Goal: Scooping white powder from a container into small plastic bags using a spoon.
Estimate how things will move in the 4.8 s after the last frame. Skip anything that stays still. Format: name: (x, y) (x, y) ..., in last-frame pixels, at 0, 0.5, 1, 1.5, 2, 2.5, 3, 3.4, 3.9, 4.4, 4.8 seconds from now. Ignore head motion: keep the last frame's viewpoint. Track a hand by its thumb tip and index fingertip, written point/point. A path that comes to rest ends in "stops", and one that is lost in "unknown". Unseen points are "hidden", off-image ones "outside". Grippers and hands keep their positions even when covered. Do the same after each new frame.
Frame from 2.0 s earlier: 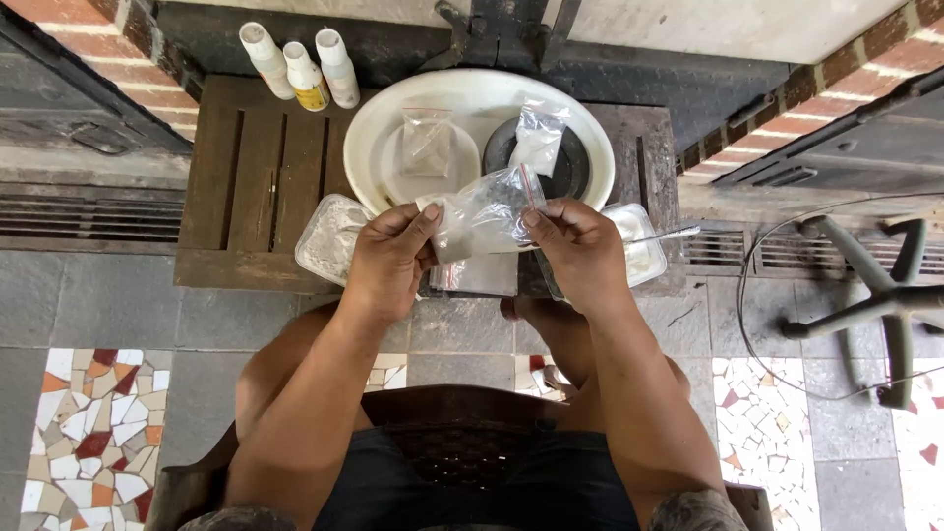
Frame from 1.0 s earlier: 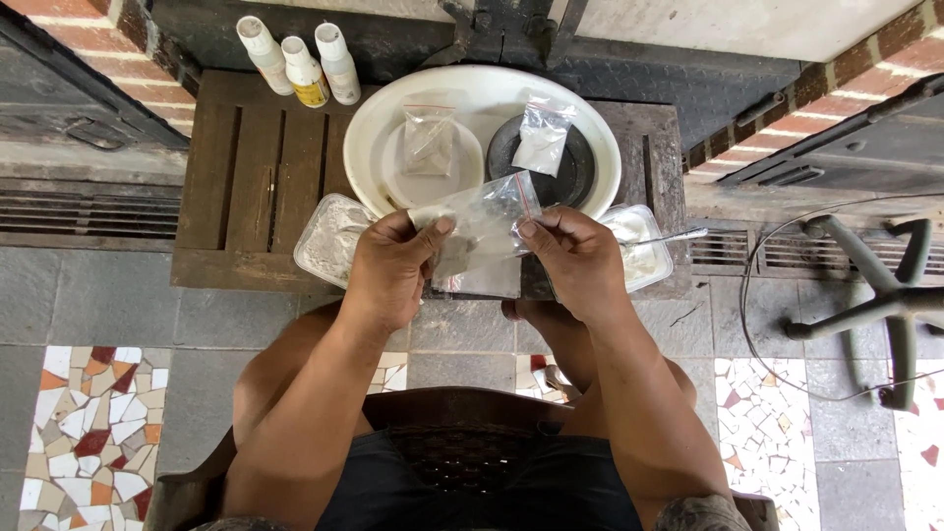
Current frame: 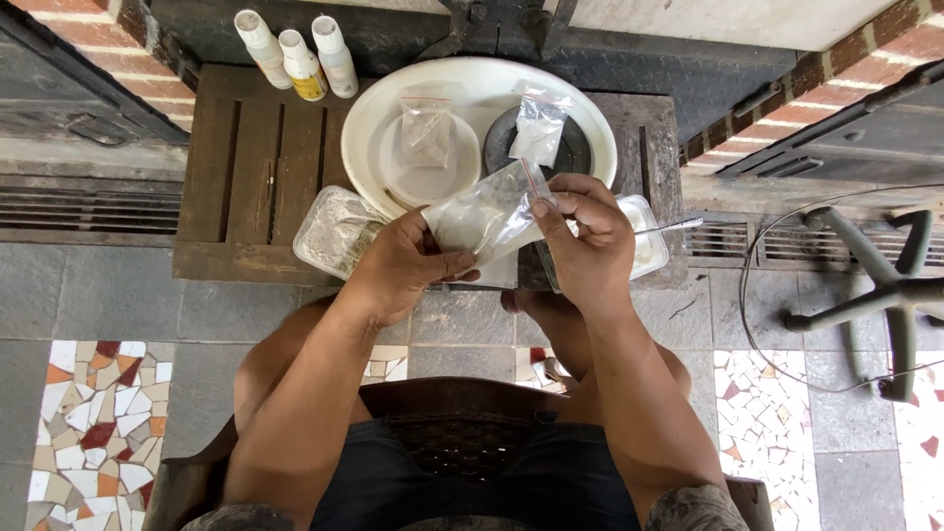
small clear zip bag: (485, 214) (485, 218) (476, 223) (474, 221) (463, 226) (463, 219) (459, 232) (454, 240) (431, 224) (351, 189) (331, 181)
white plastic spoon: hidden hidden hidden hidden (410, 282) (410, 282) (410, 282) (410, 282) (410, 282) (401, 272) (384, 262)
left hand: (481, 255)/(471, 225) (438, 210)/(453, 210) (432, 218)/(446, 211) (427, 209)/(441, 205) (421, 197)/(435, 200) (441, 216)/(430, 182) (477, 277)/(462, 179) (467, 271)/(482, 210) (436, 247)/(448, 207) (373, 214)/(360, 174) (364, 203)/(346, 166)
right hand: (535, 206)/(539, 207) (529, 218)/(525, 213) (527, 218)/(520, 220) (518, 241)/(512, 211) (499, 264)/(491, 226) (505, 241)/(496, 226) (474, 267)/(464, 242) (470, 269)/(459, 257) (470, 268)/(474, 233) (405, 286)/(405, 270) (397, 271)/(391, 266)

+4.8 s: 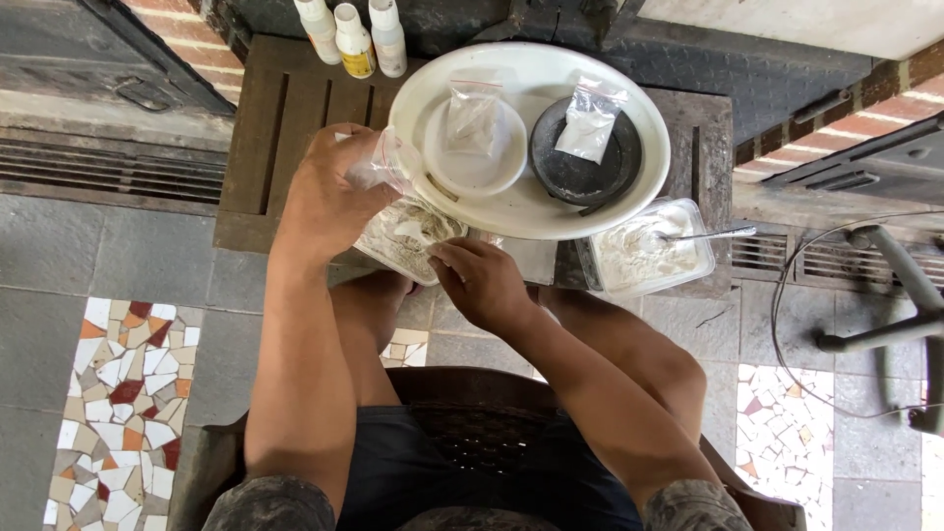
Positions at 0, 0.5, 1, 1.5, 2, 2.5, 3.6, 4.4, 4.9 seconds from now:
small clear zip bag: (381, 162) (377, 165) (384, 165) (386, 167) (386, 169) (382, 168) (435, 200) (434, 198) (419, 190)
white plastic spoon: (423, 248) (416, 235) (438, 241) (451, 242) (447, 243) (463, 238) (508, 216) (472, 229) (498, 216)
left hand: (411, 187)/(396, 147) (406, 187)/(391, 149) (411, 188)/(402, 151) (411, 190)/(403, 156) (407, 192)/(402, 156) (405, 190)/(397, 157) (447, 224)/(452, 186) (452, 228)/(447, 181) (430, 213)/(428, 170)
right hand: (435, 259)/(430, 252) (422, 250)/(417, 244) (446, 254)/(452, 252) (453, 253)/(459, 249) (449, 251)/(452, 247) (482, 241)/(480, 241) (533, 221)/(528, 224) (484, 256)/(486, 249) (523, 249)/(527, 243)

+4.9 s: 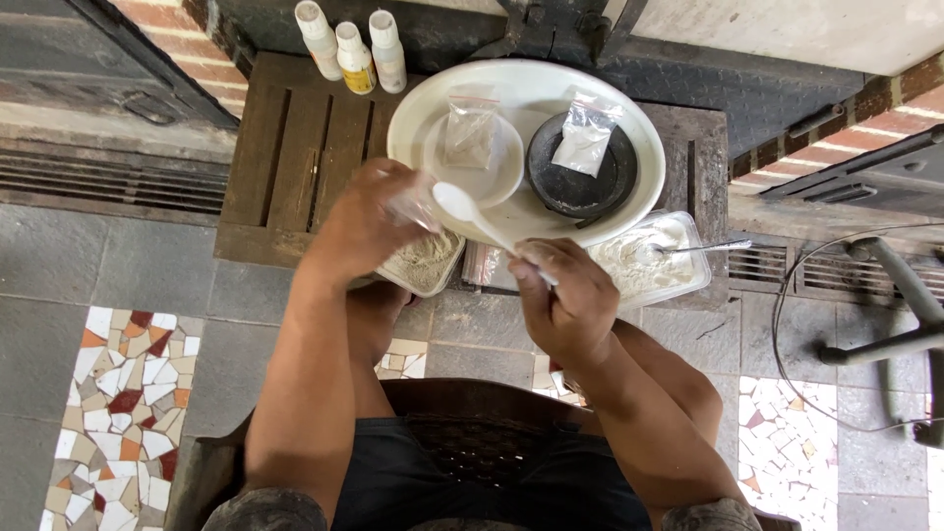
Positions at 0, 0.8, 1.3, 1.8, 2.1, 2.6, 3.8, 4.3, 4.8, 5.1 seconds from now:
small clear zip bag: (415, 204) (381, 179) (370, 173) (368, 174) (396, 193) (421, 208) (414, 201) (373, 175) (411, 185) (483, 224)
white plastic spoon: (491, 230) (427, 250) (444, 239) (482, 224) (491, 216) (464, 237) (454, 238) (470, 245) (432, 273) hidden
left hand: (425, 226)/(424, 184) (406, 207)/(394, 157) (396, 202)/(382, 157) (385, 202)/(368, 162) (416, 219)/(413, 178) (433, 235)/(428, 185) (432, 230)/(424, 176) (398, 203)/(385, 161) (436, 218)/(418, 161) (496, 255)/(488, 199)
right hand: (516, 262)/(520, 256) (433, 265)/(434, 260) (460, 241)/(459, 240) (520, 231)/(513, 229) (534, 226)/(525, 221) (467, 263)/(469, 252) (469, 267)/(464, 253) (486, 283)/(490, 270) (429, 310)/(445, 260) (477, 241)/(497, 211)

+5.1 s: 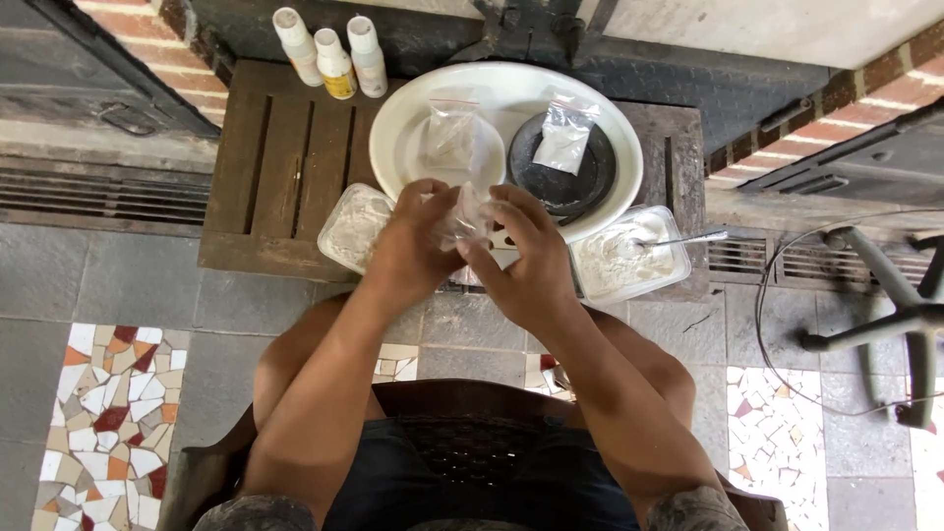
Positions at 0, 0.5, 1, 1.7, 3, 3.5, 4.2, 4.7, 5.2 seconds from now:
small clear zip bag: (466, 221) (495, 210) (499, 216) (492, 225) (490, 225) (492, 223) (489, 224) stops
left hand: (481, 252)/(471, 197) (465, 215)/(458, 201) (481, 216)/(479, 215) (447, 189)/(474, 210) (474, 201)/(472, 218) (446, 176)/(483, 204) (449, 192)/(480, 201) (440, 191)/(484, 206) (442, 187)/(485, 203)
right hand: (461, 238)/(480, 208) (520, 210)/(525, 210) (542, 203)/(536, 211) (529, 209)/(527, 231) (524, 215)/(525, 231) (528, 212)/(530, 228) (537, 221)/(530, 235) (545, 223)/(535, 229) (536, 230)/(528, 237)

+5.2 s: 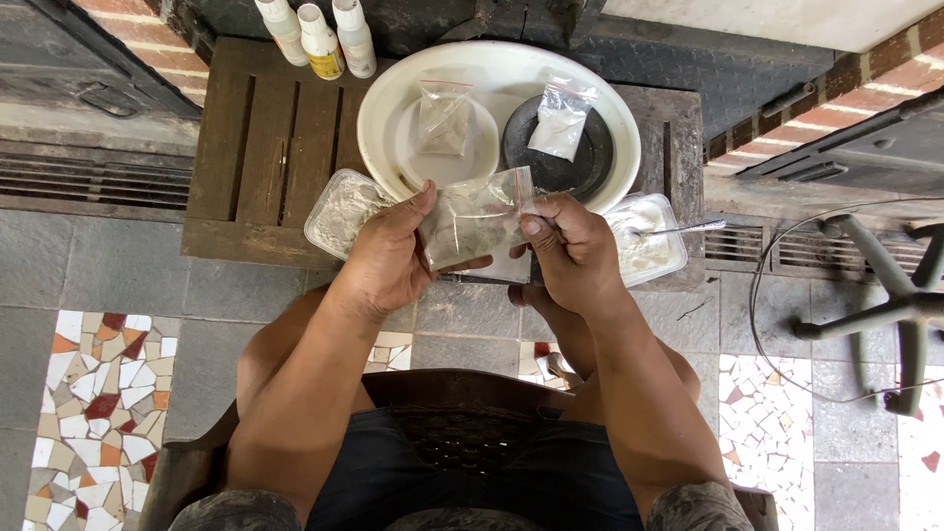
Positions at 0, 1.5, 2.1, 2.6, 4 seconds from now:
left hand: (430, 175)/(476, 191) (446, 209)/(451, 213) (454, 190)/(473, 201) (459, 188)/(469, 191) (446, 185)/(469, 195)
right hand: (528, 220)/(520, 227) (528, 219)/(524, 226) (532, 214)/(532, 218) (530, 214)/(525, 219) (517, 223)/(497, 226)

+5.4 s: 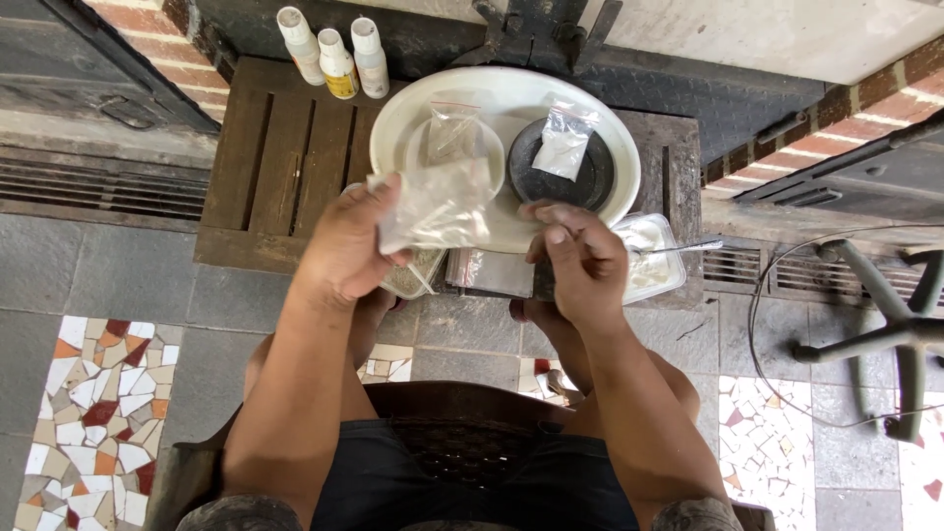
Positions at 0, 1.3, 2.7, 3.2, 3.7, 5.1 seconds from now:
small clear zip bag: (435, 207) (374, 160) (369, 162) (407, 187) (419, 195) (454, 203)
white plastic spoon: (420, 277) (422, 242) (476, 238) (551, 198) (541, 201) (517, 194)
left hand: (397, 175)/(420, 187) (317, 135)/(342, 159) (317, 134)/(340, 156) (364, 148)/(388, 170) (374, 157)/(400, 175) (411, 174)/(462, 186)
right hand: (555, 230)/(545, 217) (427, 265)/(427, 257) (521, 235)/(500, 240) (630, 210)/(599, 212) (602, 206)/(573, 211) (569, 214)/(547, 206)

